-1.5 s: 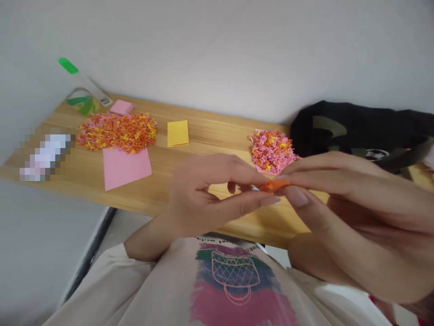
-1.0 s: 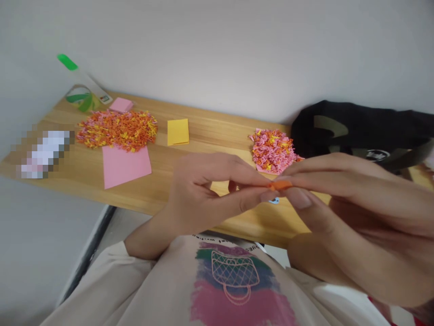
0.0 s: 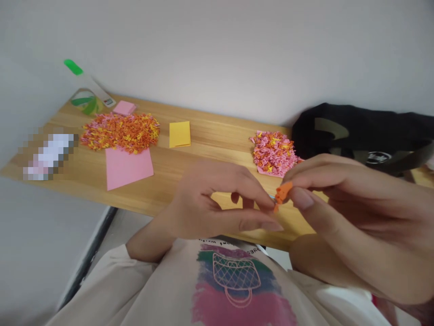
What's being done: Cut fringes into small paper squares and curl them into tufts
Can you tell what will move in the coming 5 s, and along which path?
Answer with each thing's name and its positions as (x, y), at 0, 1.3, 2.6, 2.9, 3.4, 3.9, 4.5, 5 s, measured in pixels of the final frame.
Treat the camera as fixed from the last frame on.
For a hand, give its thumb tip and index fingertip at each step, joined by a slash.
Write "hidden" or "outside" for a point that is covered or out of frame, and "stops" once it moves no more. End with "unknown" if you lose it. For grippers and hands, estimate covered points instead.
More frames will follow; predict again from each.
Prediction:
small folded orange paper: (283, 193) (286, 192) (281, 202) (277, 201) (282, 197) (274, 184) (282, 175) (283, 181)
left hand: (296, 242)/(278, 221) (282, 207)/(288, 205) (317, 237)/(279, 220) (311, 244)/(279, 218) (293, 222)/(293, 198) (286, 197)/(281, 186) (288, 186)/(278, 186) (295, 197)/(279, 194)
right hand: (294, 186)/(289, 199) (298, 185)/(287, 196) (289, 197)/(290, 213) (279, 199)/(290, 217) (294, 195)/(290, 208) (291, 190)/(286, 187) (290, 185)/(276, 188) (291, 186)/(281, 194)

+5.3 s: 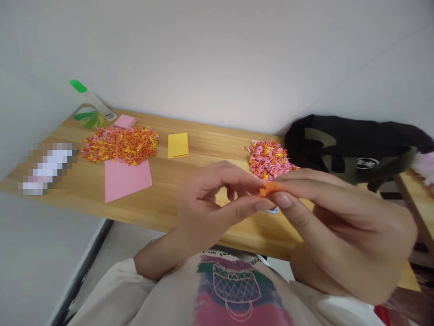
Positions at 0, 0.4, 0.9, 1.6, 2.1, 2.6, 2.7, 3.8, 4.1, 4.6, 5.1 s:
small folded orange paper: (270, 188) (270, 185) (265, 185) (264, 189) (264, 191) (265, 198) (259, 199) (251, 192) (252, 192) (260, 207) (250, 230)
left hand: (285, 206)/(270, 191) (276, 198)/(280, 190) (259, 191)/(266, 189) (269, 199)/(276, 193) (270, 204)/(272, 199) (266, 211)/(269, 207) (265, 208)/(266, 206) (266, 203)/(253, 201) (270, 202)/(251, 201) (284, 224)/(246, 208) (283, 246)/(259, 218)
right hand: (277, 194)/(266, 200) (278, 194)/(264, 195) (268, 198)/(265, 191) (275, 199)/(269, 195) (276, 199)/(267, 195) (272, 213)/(261, 202) (268, 211)/(260, 207) (262, 223)/(255, 196) (266, 221)/(258, 194) (279, 222)/(256, 215) (271, 263)/(244, 240)

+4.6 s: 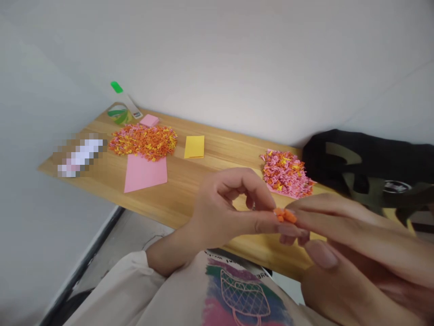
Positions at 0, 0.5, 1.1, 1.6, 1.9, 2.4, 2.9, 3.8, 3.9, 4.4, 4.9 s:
small folded orange paper: (285, 216) (273, 236) hidden hidden hidden hidden hidden hidden hidden hidden hidden
blue-handled thread snips: hidden hidden hidden (260, 210) (268, 212) (265, 210) (271, 205) (270, 180) (270, 180) (269, 180) (260, 186)
yellow paper piece: (195, 146) (195, 146) (195, 146) (195, 146) (197, 146) (212, 159) (231, 177) (247, 186) (247, 186) (246, 184) (242, 169)
left hand: (313, 235)/(270, 215) (307, 258)/(282, 226) (206, 152)/(199, 164) (187, 151)/(189, 141) (198, 145)/(199, 139) unknown
right hand: (304, 234)/(281, 222) (296, 272)/(272, 244) (235, 218)/(243, 206) (270, 210)/(268, 203) (277, 223)/(272, 214) (272, 220)/(271, 210) (259, 211)/(260, 204) (255, 182)/(263, 193) (255, 184)/(264, 194) (255, 184)/(264, 194) (266, 180)/(251, 188)

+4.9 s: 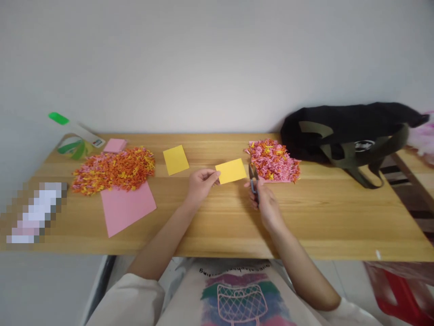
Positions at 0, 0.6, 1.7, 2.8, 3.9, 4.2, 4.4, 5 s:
blue-handled thread snips: (254, 183) (236, 186) (238, 187) (240, 187) (239, 185) (238, 187) (238, 186) (241, 190)
yellow paper piece: (231, 171) (231, 174) (232, 176) (231, 184) (230, 186) (229, 185) (228, 183) (224, 197)
left hand: (221, 172)/(220, 177) (224, 174)/(221, 180) (224, 176)/(222, 182) (230, 182)/(225, 187) (231, 185)/(225, 189) (229, 184)/(224, 188) (227, 183)/(224, 187) (226, 189)/(222, 191)
right hand: (258, 177)/(245, 187) (238, 190)/(237, 201) (239, 189)/(238, 202) (242, 188)/(238, 201) (239, 188)/(237, 203) (237, 186)/(236, 202) (238, 186)/(235, 201) (230, 199)/(235, 202)

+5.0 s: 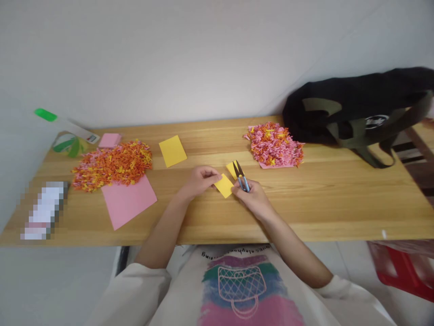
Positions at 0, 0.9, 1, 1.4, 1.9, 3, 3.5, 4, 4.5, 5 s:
blue-handled thread snips: (241, 177) (234, 177) (234, 177) (235, 177) (236, 177) (234, 176) (227, 184) (219, 191) (228, 190) (228, 190)
yellow paper piece: (224, 186) (225, 167) (225, 168) (226, 170) (227, 170) (225, 173) (218, 183) (208, 189) (221, 202) (221, 204)
left hand: (225, 178)/(221, 181) (223, 169)/(219, 175) (224, 170)/(220, 175) (225, 170)/(221, 177) (225, 172)/(221, 177) (224, 173)/(222, 178) (219, 183)/(216, 188) (209, 191)/(207, 195) (215, 201)/(211, 205) (220, 203)/(214, 210)
right hand: (230, 188)/(235, 190) (236, 177)/(234, 192) (236, 178)/(234, 192) (237, 178)/(234, 193) (237, 178)/(235, 194) (236, 179)/(237, 195) (226, 183)/(230, 202) (222, 185)/(220, 205) (224, 202)/(233, 204) (221, 206)/(235, 204)

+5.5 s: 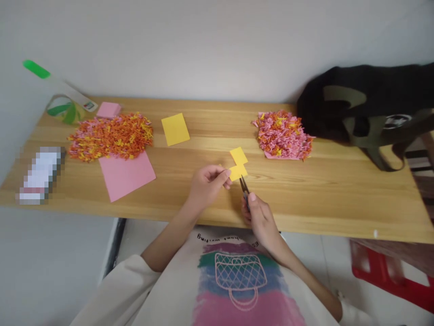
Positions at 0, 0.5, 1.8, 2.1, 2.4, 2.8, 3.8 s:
blue-handled thread snips: (245, 191) (250, 188) (250, 186) (260, 184) (265, 181) (272, 181) (258, 184)
yellow paper piece: (236, 172) (246, 179) (242, 180) (241, 181) (246, 186) (254, 185) (248, 167)
left hand: (232, 171)/(229, 178) (242, 177)/(240, 185) (242, 178)/(239, 186) (241, 180)/(238, 187) (248, 184)/(242, 191) (231, 186)/(230, 192) (251, 165)/(241, 176)
right hand: (249, 194)/(244, 212) (254, 190)/(246, 208) (253, 189)/(249, 209) (266, 180)/(249, 195) (247, 186)/(247, 192) (256, 185)/(256, 191) (264, 188)/(256, 208)

